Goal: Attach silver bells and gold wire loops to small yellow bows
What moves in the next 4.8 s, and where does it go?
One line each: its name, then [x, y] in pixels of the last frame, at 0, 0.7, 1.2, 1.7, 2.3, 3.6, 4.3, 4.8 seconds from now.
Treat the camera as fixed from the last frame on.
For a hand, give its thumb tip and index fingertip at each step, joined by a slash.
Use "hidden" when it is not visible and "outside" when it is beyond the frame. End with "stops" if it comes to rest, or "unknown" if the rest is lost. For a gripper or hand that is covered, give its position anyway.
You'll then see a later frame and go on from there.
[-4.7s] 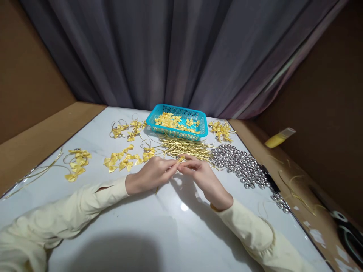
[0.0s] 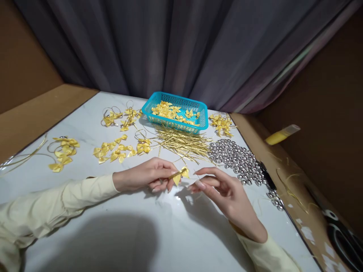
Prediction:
yellow bow with silver bell and gold loop: [181, 175] [182, 175] [181, 178] [181, 179] [180, 181] [180, 184] [180, 187] [179, 187]
left hand: [178, 173]/[172, 184] [178, 172]/[174, 186] [178, 176]/[174, 186] [178, 176]/[173, 186] [178, 177]/[173, 186] [179, 180]/[171, 190] [179, 184]/[173, 191] [178, 184]/[173, 191]
right hand: [199, 183]/[199, 176] [197, 186]/[191, 192] [196, 187]/[190, 194] [196, 188]/[191, 195] [197, 188]/[190, 197] [196, 191]/[190, 200] [194, 192]/[190, 202] [193, 191]/[190, 200]

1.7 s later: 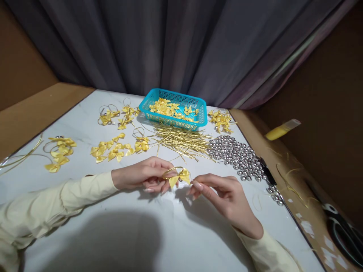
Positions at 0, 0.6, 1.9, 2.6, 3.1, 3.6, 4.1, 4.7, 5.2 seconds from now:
yellow bow with silver bell and gold loop: [179, 177] [179, 178] [178, 181] stops
left hand: [176, 173]/[172, 184] [176, 175]/[172, 184] [177, 177]/[170, 187] [177, 182]/[172, 189] [177, 181]/[171, 189] stops
right hand: [195, 185]/[190, 193] [195, 185]/[189, 195] [194, 188]/[189, 198] [193, 190]/[189, 199] [191, 188]/[189, 197] stops

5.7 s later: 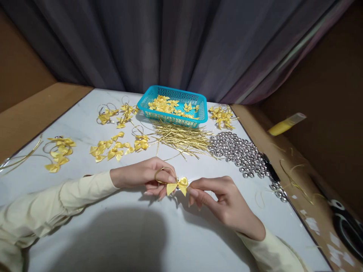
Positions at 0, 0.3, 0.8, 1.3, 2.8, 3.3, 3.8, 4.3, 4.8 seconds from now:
yellow bow with silver bell and gold loop: [178, 185] [178, 186] [179, 184] [179, 180] [180, 185] [180, 186] [181, 183] [181, 183] [183, 176]
right hand: [191, 190]/[189, 202] [191, 192]/[190, 208] [188, 188]/[187, 200] [190, 185]/[190, 198] [190, 191]/[191, 202] [188, 192]/[188, 201] [185, 187]/[186, 197] [183, 185]/[184, 199] [204, 174]/[201, 177]

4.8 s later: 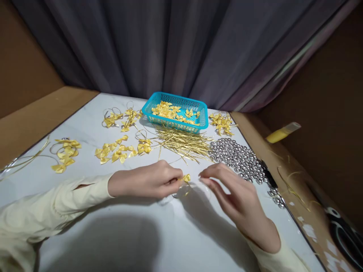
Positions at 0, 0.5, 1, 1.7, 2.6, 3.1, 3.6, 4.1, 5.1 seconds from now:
yellow bow with silver bell and gold loop: [185, 179] [187, 179] [188, 194] [185, 195] [183, 193] [183, 192] [180, 190] [182, 187] [183, 184]
sewing needle with thread: [187, 186] [187, 186] [186, 186] [192, 185] [190, 197] [190, 192] [190, 188] [188, 187] [194, 186]
left hand: [179, 182]/[169, 190] [181, 184]/[169, 191] [177, 199]/[170, 207] [177, 200]/[167, 206] [175, 192]/[170, 203] [174, 191]/[167, 199] [175, 190]/[168, 199] [181, 186]/[170, 195] [186, 178]/[175, 188]
right hand: [205, 178]/[202, 181] [189, 188]/[194, 195] [197, 193]/[188, 174] [197, 180]/[198, 163] [191, 203]/[194, 200] [194, 195]/[192, 199] [193, 189]/[192, 195] [191, 189]/[189, 194] [197, 191]/[196, 195]

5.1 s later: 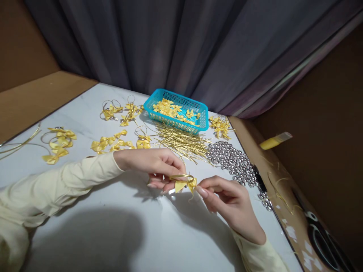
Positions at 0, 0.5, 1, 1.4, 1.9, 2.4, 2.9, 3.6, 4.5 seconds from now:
yellow bow with silver bell and gold loop: [186, 184] [186, 184] [186, 184] [186, 186] [182, 188] [180, 187] [180, 188] [179, 192] [180, 188]
left hand: [189, 178]/[177, 188] [188, 179]/[177, 188] [188, 178]/[178, 188] [185, 183]/[177, 190] [176, 186]/[170, 196] [176, 185]/[171, 197] [175, 187]/[169, 196] [175, 190]/[168, 198] [174, 185]/[170, 194]
right hand: [198, 192]/[196, 195] [198, 190]/[196, 195] [196, 191]/[194, 197] [190, 194]/[190, 202] [195, 187]/[197, 193] [194, 187]/[192, 181] [190, 189]/[189, 192] [194, 184]/[196, 187] [198, 182]/[204, 190]

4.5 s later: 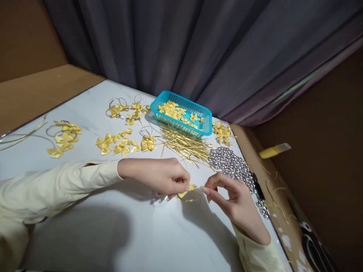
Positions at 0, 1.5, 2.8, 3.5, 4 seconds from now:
yellow bow with silver bell and gold loop: [186, 191] [186, 190] [178, 194] [179, 189] [178, 181]
sewing needle with thread: [200, 188] [202, 176] [301, 153] [207, 158] [189, 172]
left hand: [181, 188]/[176, 197] [180, 188]/[175, 196] [179, 192]/[172, 196] [185, 186]/[170, 188] [184, 177]/[170, 181]
right hand: [204, 186]/[209, 195] [206, 182]/[203, 183] [331, 138]/[322, 157] [216, 156]/[216, 166] [195, 174]/[200, 184]

